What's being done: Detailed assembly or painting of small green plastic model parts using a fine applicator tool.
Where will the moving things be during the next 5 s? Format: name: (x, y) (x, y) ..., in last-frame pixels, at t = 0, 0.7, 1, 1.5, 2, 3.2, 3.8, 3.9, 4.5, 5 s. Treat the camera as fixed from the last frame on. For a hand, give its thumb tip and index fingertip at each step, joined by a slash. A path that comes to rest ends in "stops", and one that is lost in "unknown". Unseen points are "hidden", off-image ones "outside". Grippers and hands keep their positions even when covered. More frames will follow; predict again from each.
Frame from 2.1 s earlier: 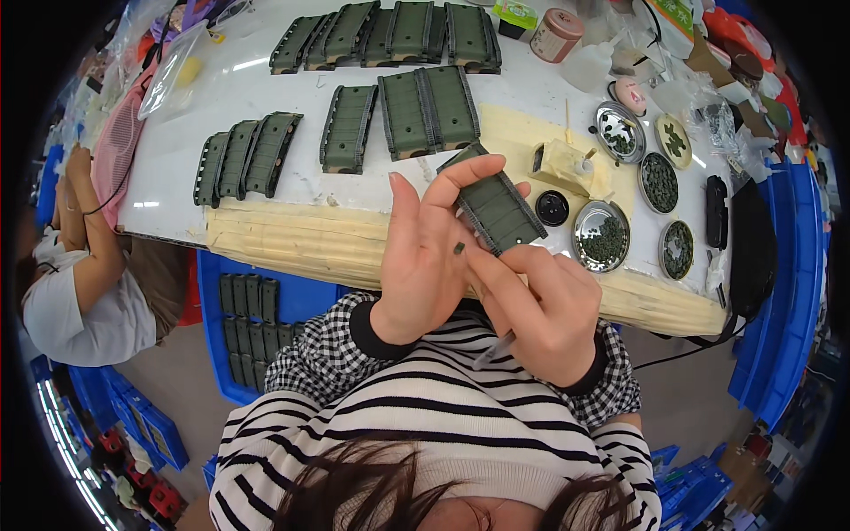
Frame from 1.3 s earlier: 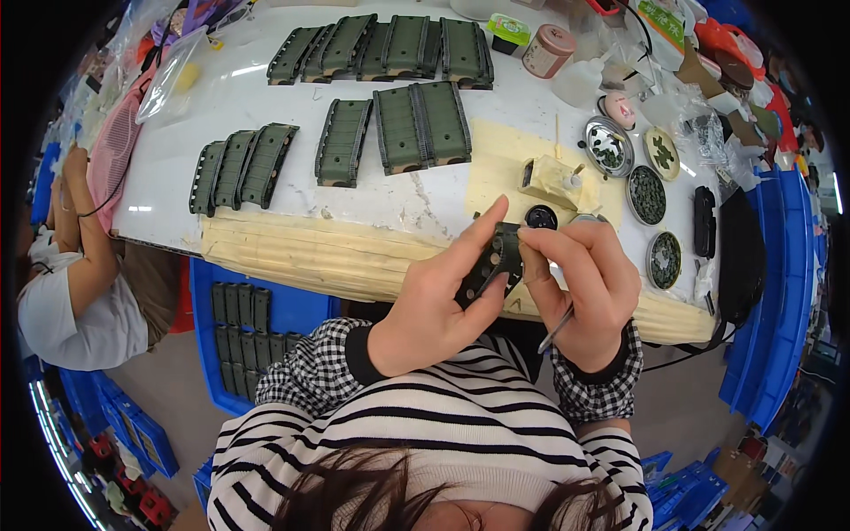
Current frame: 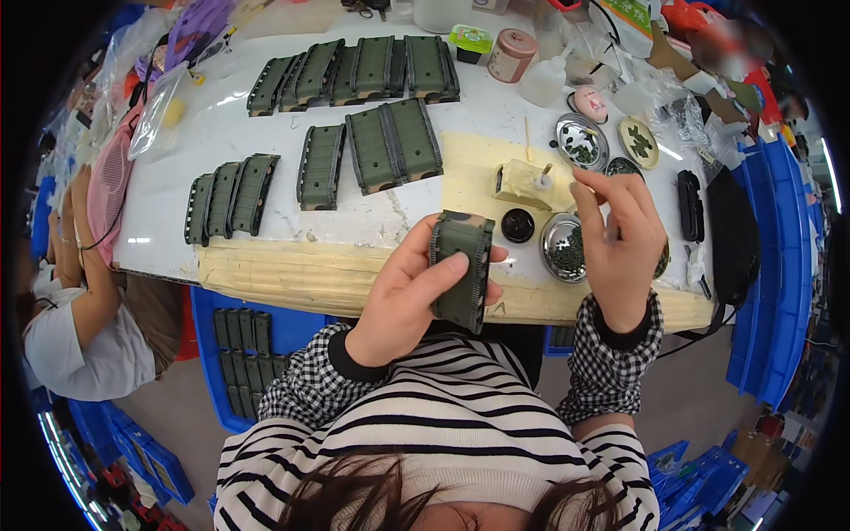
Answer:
green camouflage model panel: (462, 269) (471, 292) (470, 294) (471, 287) (469, 260) (482, 266) (478, 274) (474, 278) (475, 282) (477, 287)
metal tweezers: (567, 328) (615, 270) (608, 267) (629, 252) (626, 267) (570, 217) (572, 320) (571, 324) (581, 325) (554, 322)
thin wooden glue applicator stick: (546, 171) (547, 225) (539, 229) (568, 205) (572, 203) (550, 175) stops
left hand: (458, 252)/(477, 222) (455, 238)/(505, 241) (457, 240)/(510, 243) (452, 235)/(502, 233) (479, 280)/(476, 214) (453, 278)/(482, 243) (434, 259)/(491, 250) (440, 260)/(492, 257) (444, 268)/(489, 267) (447, 270)/(494, 269)
right hand: (581, 197)/(585, 176) (573, 222)/(562, 209) (569, 215)/(549, 214) (589, 199)/(585, 193) (589, 202)/(593, 194) (564, 183)/(564, 169) (503, 293)/(517, 236) (501, 294)/(515, 240) (532, 294)/(533, 252) (514, 337)/(526, 283)

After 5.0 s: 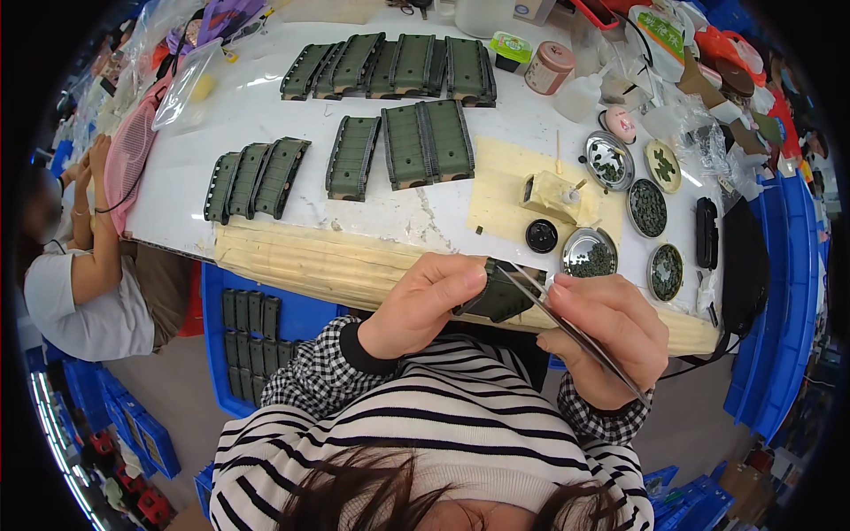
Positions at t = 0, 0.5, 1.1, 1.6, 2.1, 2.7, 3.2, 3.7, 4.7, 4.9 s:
green camouflage model panel: (505, 291) (502, 292) (310, 201) (290, 172) stops
green camouflage model panel: (353, 158) (353, 158) (353, 158) (353, 158) (353, 158) (420, 226) (469, 252) (504, 284) stops
metal tweezers: (574, 332) (572, 330) (616, 310) (619, 316) (648, 309) (632, 284) (638, 289) (606, 301) (580, 333) (580, 331)
left hand: (472, 272)/(516, 276) (471, 271)/(511, 279) (349, 211)/(318, 165) (302, 176)/(270, 150) (364, 161)/(335, 101) (401, 215)/(419, 177) (482, 258)/(487, 228) (506, 255)/(510, 284) (499, 245)/(511, 276) (499, 246)/(511, 277)
right hand: (533, 344)/(552, 291) (526, 330)/(534, 291) (587, 313)/(598, 275) (582, 317)/(593, 283) (621, 296)/(629, 281) (607, 270)/(608, 262) (615, 272)/(607, 264) (566, 296)/(565, 278) (522, 326)/(533, 284) (523, 326)/(533, 283)

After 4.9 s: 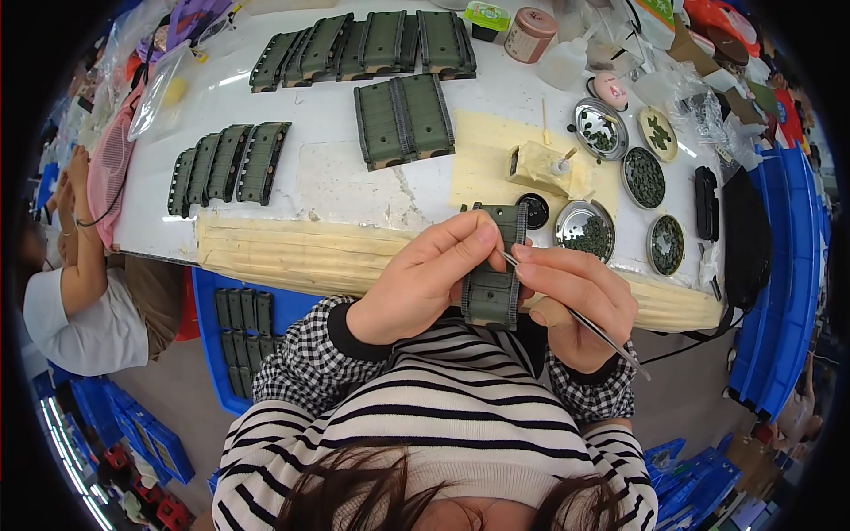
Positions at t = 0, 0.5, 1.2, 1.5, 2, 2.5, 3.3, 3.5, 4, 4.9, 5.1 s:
green camouflage model panel: (493, 267) (491, 267) (451, 223) (422, 228) (423, 229) (438, 230) (436, 230) (439, 230) (440, 236) (446, 238) (447, 238)
metal tweezers: (576, 315) (578, 308) (618, 252) (594, 241) (591, 242) (590, 300) (585, 297) (583, 302) (578, 313) (582, 334) (583, 336)
left hand: (483, 224)/(498, 257) (481, 225)/(496, 258) (461, 229)/(432, 147) (442, 242)/(439, 179) (429, 222)/(425, 181) (433, 213)/(441, 186) (439, 212)/(437, 189) (437, 215)/(440, 187) (435, 221)/(439, 192) (438, 226)/(446, 193) (439, 227)/(447, 195)
right hand: (513, 310)/(521, 264) (514, 306)/(524, 261) (592, 229)/(575, 222) (562, 220)/(558, 213) (561, 223)/(556, 216) (549, 286)/(534, 266) (536, 282)/(524, 261) (532, 283)/(526, 258) (532, 289)/(526, 268) (539, 310)/(533, 284) (540, 311)/(534, 285)

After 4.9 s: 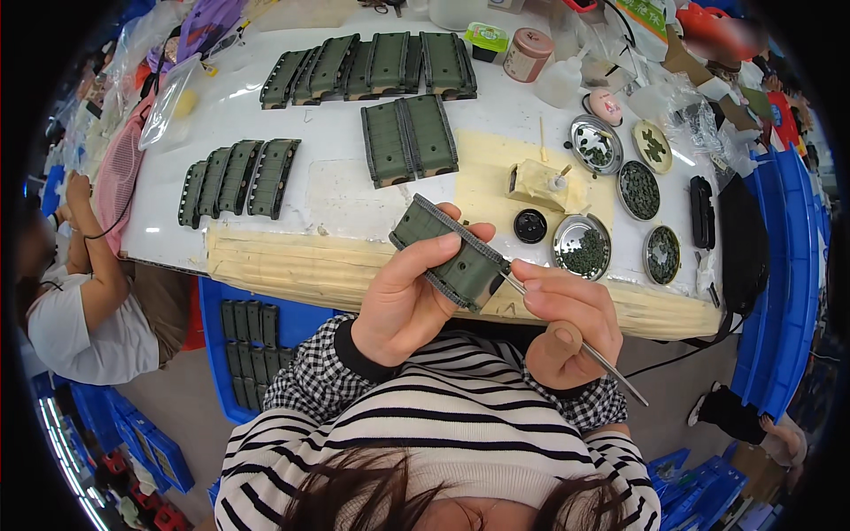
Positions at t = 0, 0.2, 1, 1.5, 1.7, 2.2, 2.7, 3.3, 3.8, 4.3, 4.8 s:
green camouflage model panel: (449, 252) (450, 253) (433, 196) (458, 194) (452, 224) (461, 249) (478, 268) (501, 281) (504, 296) (501, 298) (457, 247)
metal tweezers: (578, 340) (578, 342) (617, 313) (612, 318) (641, 275) (621, 265) (621, 267) (602, 298) (598, 310) (587, 323) (596, 255)
left hand: (441, 241)/(449, 210) (442, 242)/(450, 212) (359, 177)/(434, 158) (395, 171)/(463, 177) (419, 206)/(437, 166) (463, 253)/(441, 175) (471, 247)/(487, 251) (506, 253)/(511, 276) (501, 249)/(507, 284) (496, 252)/(503, 284) (448, 249)/(414, 158)
right hand: (537, 318)/(530, 294) (537, 319)/(531, 295) (612, 325)/(580, 278) (578, 297)/(577, 275) (610, 257)/(606, 249) (592, 247)/(593, 243) (592, 250)/(596, 244) (545, 287)/(545, 272) (534, 308)/(539, 279) (522, 319)/(531, 285) (561, 238)/(558, 234)

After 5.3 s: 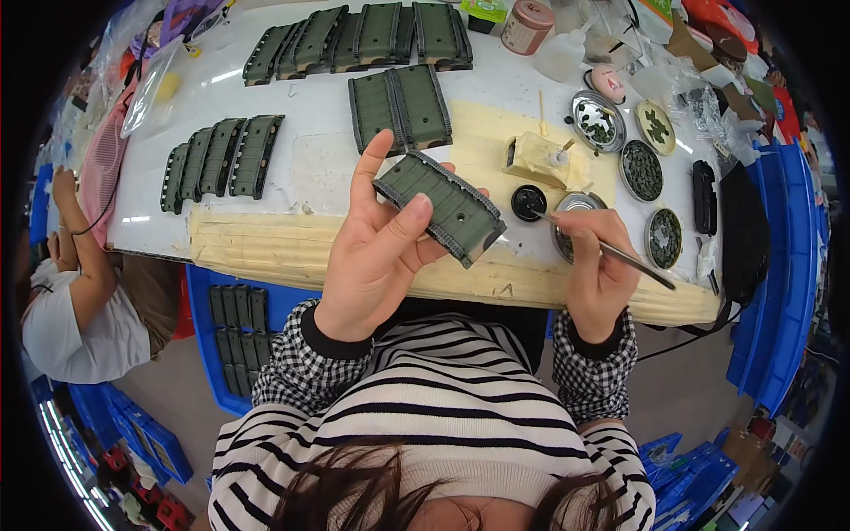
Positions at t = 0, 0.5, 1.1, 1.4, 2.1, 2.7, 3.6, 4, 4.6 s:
green camouflage model panel: (441, 207) (449, 205) (449, 204) (450, 203) (459, 185) (475, 154) (480, 193) (478, 192) (474, 186)
metal tweezers: (608, 250) (596, 293) (587, 295) (578, 315) (615, 321) (608, 325) (581, 340) (574, 343) (568, 339)
left hand: (418, 190)/(397, 132) (422, 189)/(407, 142) (423, 193)/(409, 143) (421, 193)/(409, 141) (385, 156)/(431, 139) (414, 121)/(488, 128) (450, 173)/(445, 126) (447, 170)/(443, 124) (439, 166)/(436, 121)
right hand: (565, 228)/(563, 220) (554, 271)/(538, 257) (532, 270)/(523, 257) (511, 293)/(516, 266) (608, 351)/(578, 278) (578, 339)/(573, 274) (508, 322)/(527, 282) (503, 320)/(521, 284) (505, 307)/(518, 279)

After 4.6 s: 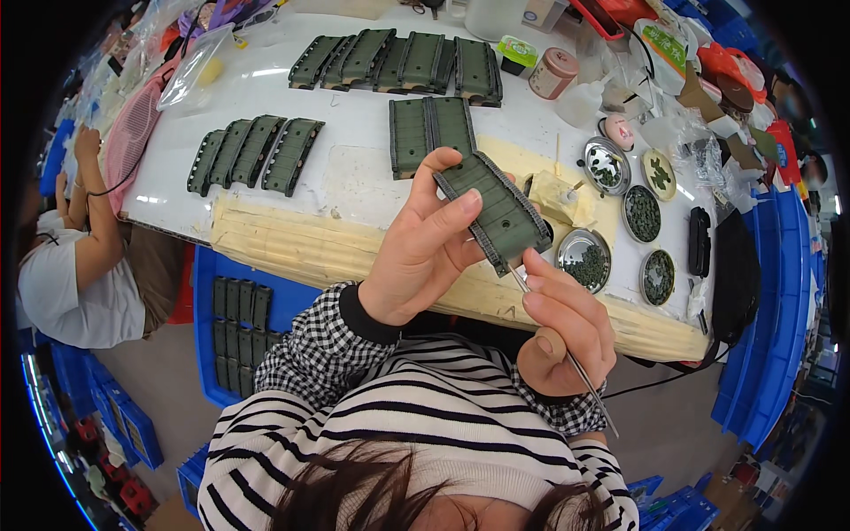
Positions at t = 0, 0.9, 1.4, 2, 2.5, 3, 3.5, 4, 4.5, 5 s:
green camouflage model panel: (494, 212) (494, 210) (504, 219) (508, 222) (503, 223) (496, 221) (497, 221) (472, 205) (499, 172) (512, 159)
metal tweezers: (566, 350) (564, 349) (585, 344) (570, 336) (562, 342) (571, 344) (567, 344) (582, 341) (614, 347) (602, 351)
left hand: (468, 191)/(467, 151) (467, 186)/(465, 150) (446, 163)/(485, 174) (457, 171)/(496, 178) (441, 176)/(483, 187) (436, 174)/(479, 181) (437, 175)/(477, 182) (425, 179)/(448, 140) (439, 132)/(510, 157) (459, 119)/(524, 149)
right hand: (512, 320)/(527, 293) (507, 324)/(527, 291) (538, 333)/(559, 295) (528, 302)/(542, 279) (531, 306)/(535, 284) (533, 304)/(537, 283) (526, 306)/(534, 282) (539, 330)/(559, 302) (604, 385)/(584, 300) (563, 371)/(573, 299)

